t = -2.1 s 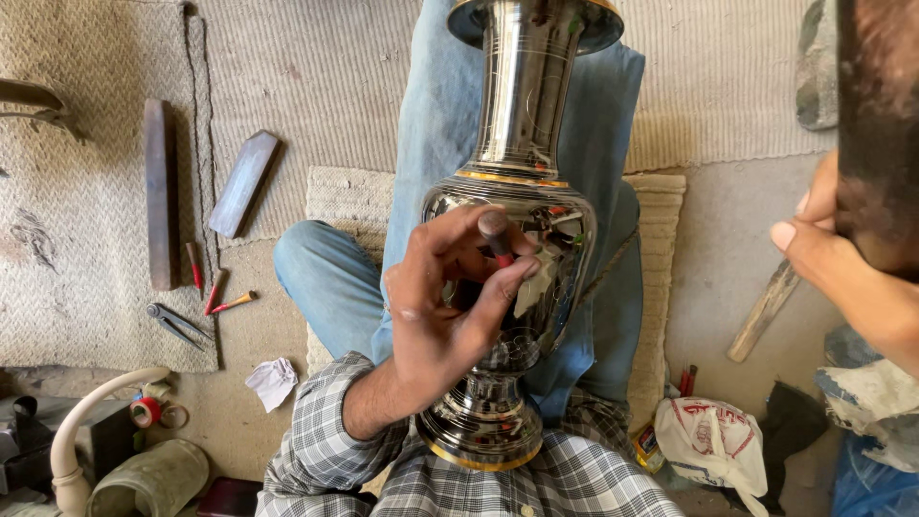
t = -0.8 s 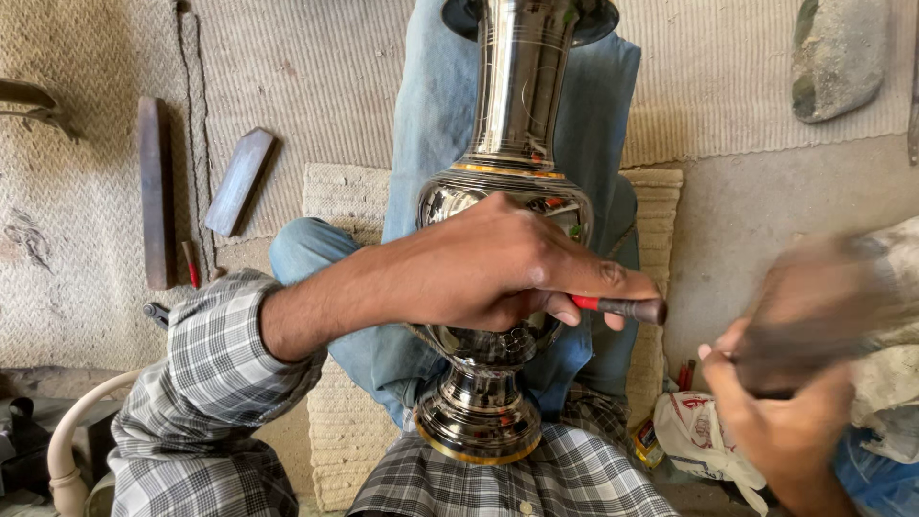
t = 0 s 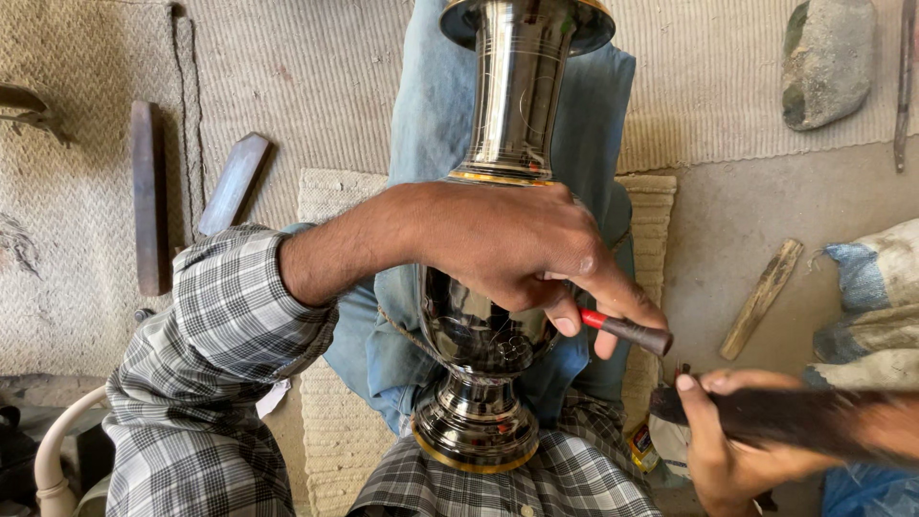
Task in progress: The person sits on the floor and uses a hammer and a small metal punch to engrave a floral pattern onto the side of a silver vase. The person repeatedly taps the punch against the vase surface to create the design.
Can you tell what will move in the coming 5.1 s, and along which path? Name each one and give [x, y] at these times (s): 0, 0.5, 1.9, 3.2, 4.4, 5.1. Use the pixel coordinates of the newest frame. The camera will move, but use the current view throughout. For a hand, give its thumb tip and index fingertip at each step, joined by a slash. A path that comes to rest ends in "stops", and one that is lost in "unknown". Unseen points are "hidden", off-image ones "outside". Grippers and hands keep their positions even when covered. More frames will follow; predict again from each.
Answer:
small metal punch with red band: [617, 329] [611, 284] [525, 239] [444, 258] [543, 219] [614, 264]
dark wooden mallet stick: [804, 421] [759, 353] [725, 149] [607, 180] [684, 169] [778, 272]
left hand: [571, 335]/[671, 332] [581, 302]/[663, 280] [527, 257]/[529, 190] [484, 262]/[427, 244] [541, 240]/[548, 185] [573, 277]/[655, 243]
right hand: [696, 380]/[829, 386] [685, 364]/[756, 353] [821, 219]/[796, 130] [815, 153]/[636, 131] [781, 229]/[786, 152] [694, 324]/[749, 281]

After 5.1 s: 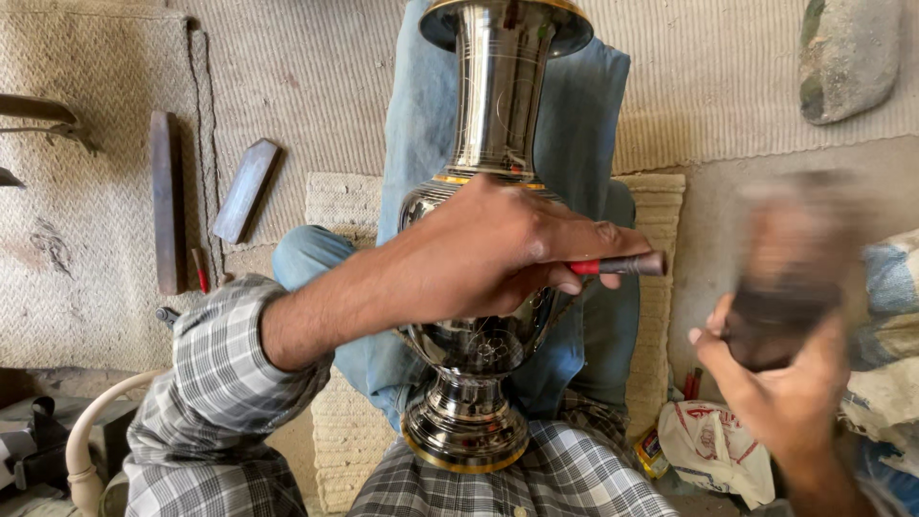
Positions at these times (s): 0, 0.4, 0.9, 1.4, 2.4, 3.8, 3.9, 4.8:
small metal punch with red band: [607, 266] [609, 307] [518, 252] [556, 273] [499, 264] hidden hidden [408, 333]
dark wooden mallet stick: [790, 273] [739, 350] [740, 293] [886, 288] [656, 199] [700, 280] [681, 321] [539, 481]
left hand: [567, 279]/[648, 244] [574, 314]/[664, 309] [520, 288]/[533, 206] [543, 293]/[584, 233] [507, 274]/[487, 215] outside unknown
right hand: [702, 327]/[759, 283] [674, 348]/[729, 320] [694, 330]/[761, 294] [781, 310]/[840, 297] [779, 226]/[710, 130] [651, 359]/[673, 310] [627, 375]/[647, 343] [581, 504]/[542, 452]

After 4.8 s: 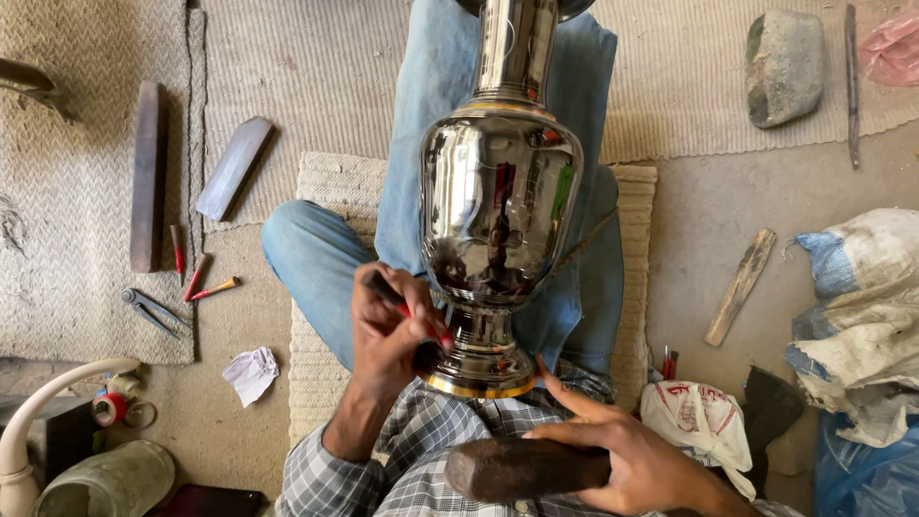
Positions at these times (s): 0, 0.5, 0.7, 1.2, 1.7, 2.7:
small metal punch with red band: [402, 306] [442, 336] [424, 325] [501, 234] [573, 258] [499, 246]
dark wooden mallet stick: [528, 468] [525, 444] [555, 395] [691, 418] [763, 297] [678, 219]
left hand: [427, 326]/[399, 280] [464, 359]/[443, 319] [449, 343]/[427, 303] [509, 259]/[518, 203] [550, 276]/[612, 232] [503, 257]/[507, 224]
right hand: [571, 489]/[531, 439] [564, 470]/[524, 418] [572, 439]/[549, 390] [550, 350]/[614, 301] [657, 361]/[719, 333] [760, 296]/[761, 221]

